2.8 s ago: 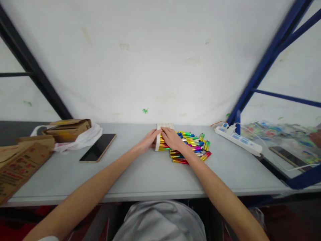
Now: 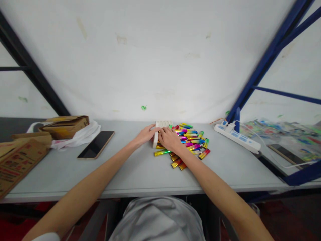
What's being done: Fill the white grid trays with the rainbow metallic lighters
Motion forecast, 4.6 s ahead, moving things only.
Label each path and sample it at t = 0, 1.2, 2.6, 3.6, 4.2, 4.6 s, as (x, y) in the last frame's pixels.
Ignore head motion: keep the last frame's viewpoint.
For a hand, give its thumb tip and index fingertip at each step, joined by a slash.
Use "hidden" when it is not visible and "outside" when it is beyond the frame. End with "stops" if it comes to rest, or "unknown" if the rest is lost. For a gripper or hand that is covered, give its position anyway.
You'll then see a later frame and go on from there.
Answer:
white grid tray: (156, 137) (146, 127) hidden (144, 128) stops
white grid tray: (165, 124) (165, 124) (160, 122) (154, 161) (142, 154) (147, 140)
left hand: (160, 129)/(160, 126) (145, 130)/(140, 127) (158, 128)/(160, 124) (151, 172)/(154, 160) (139, 162)/(140, 152) (146, 147)/(145, 141)
right hand: (158, 134)/(159, 132) (161, 133)/(163, 134) (188, 125)/(188, 121) (182, 126)/(182, 126) stops

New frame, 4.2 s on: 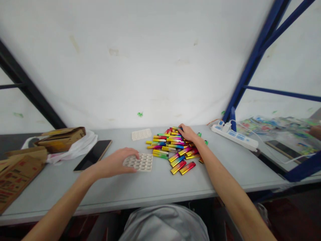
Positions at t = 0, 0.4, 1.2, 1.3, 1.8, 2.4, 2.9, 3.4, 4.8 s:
white grid tray: (139, 162) (145, 147) (161, 144) stops
blue and gold metallic lighter: (178, 129) (178, 128) (176, 123) (174, 123) (166, 133) (166, 134) (162, 133) (156, 135) (151, 135)
left hand: (137, 170)/(139, 160) (145, 154)/(144, 147) (161, 150)/(160, 144) (162, 149)/(161, 143) (157, 151)/(155, 139) (158, 151)/(155, 141) (158, 151)/(154, 140) (158, 152)/(154, 141) (158, 152)/(154, 143)
right hand: (178, 129)/(178, 129) (179, 129)/(178, 129) (177, 124)/(175, 123) (175, 123)/(173, 123) (165, 125)/(165, 130) (161, 133)/(166, 140) (159, 131)/(161, 137) (156, 136)/(158, 139) (156, 130)/(156, 129)

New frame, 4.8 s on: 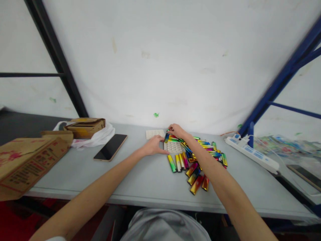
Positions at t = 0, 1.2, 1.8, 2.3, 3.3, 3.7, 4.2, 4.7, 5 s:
green and gold metallic lighter: (171, 131) (181, 137) (174, 138) (170, 140) (167, 140) stops
red and gold metallic lighter: hidden (179, 133) (179, 133) (179, 133) (179, 132) (178, 130) (182, 134) (182, 139) (180, 137)
right hand: (168, 132)/(169, 131) (176, 134)/(178, 141) (172, 138)/(173, 143) (170, 140)/(170, 141) (176, 133)/(180, 132) (176, 132)/(178, 135) (179, 130)/(179, 137) (176, 137)/(180, 144) (174, 135)/(177, 142)

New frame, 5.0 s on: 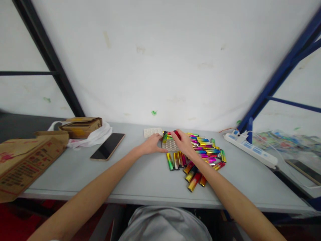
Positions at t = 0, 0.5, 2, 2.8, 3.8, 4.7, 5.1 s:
red and gold metallic lighter: (177, 135) (168, 137) (164, 138) (164, 138) (164, 138) hidden hidden
red and gold metallic lighter: hidden hidden (174, 127) (177, 137) (170, 139) (164, 141) (164, 141)
left hand: (168, 152)/(165, 142) (168, 152)/(166, 139) (166, 152)/(162, 142) (169, 151)/(164, 142) (169, 151)/(165, 141) (164, 152)/(162, 141) (162, 152)/(160, 141)
right hand: (171, 133)/(175, 139) (168, 137)/(171, 143) (174, 127)/(173, 123) (172, 132)/(173, 140) (168, 137)/(173, 143) (177, 134)/(177, 136) (172, 138)/(170, 137)

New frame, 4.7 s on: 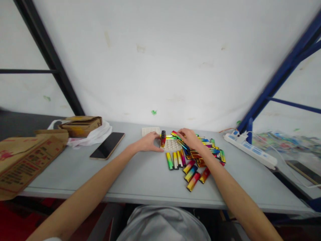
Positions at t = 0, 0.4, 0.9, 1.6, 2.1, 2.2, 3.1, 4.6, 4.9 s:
green and gold metallic lighter: (178, 135) (175, 134) (175, 128) (179, 134) (179, 136) (179, 136) (169, 141) (164, 143) (164, 143)
right hand: (176, 134)/(176, 135) (172, 138)/(169, 136) (175, 130)/(175, 130) (177, 130)/(175, 134) (174, 136)/(178, 144) (174, 137)/(177, 144) (167, 139)/(171, 144) (173, 129)/(173, 131) (177, 125)/(176, 129)

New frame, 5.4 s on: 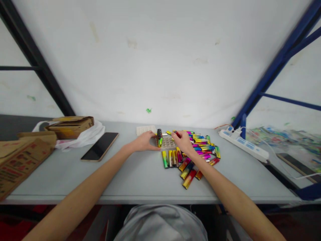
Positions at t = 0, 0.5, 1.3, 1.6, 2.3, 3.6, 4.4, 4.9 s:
red and gold metallic lighter: (178, 135) (172, 132) (163, 134) stops
silver and gold metallic lighter: hidden hidden hidden (170, 132) (180, 130) (173, 136) (166, 136) (162, 137)
right hand: (171, 132)/(178, 140) (168, 135)/(165, 137) (161, 138)/(161, 138) (169, 132)/(167, 132) (179, 123)/(180, 124) (166, 134)/(173, 141) (165, 136)/(167, 139) (169, 132)/(170, 134)

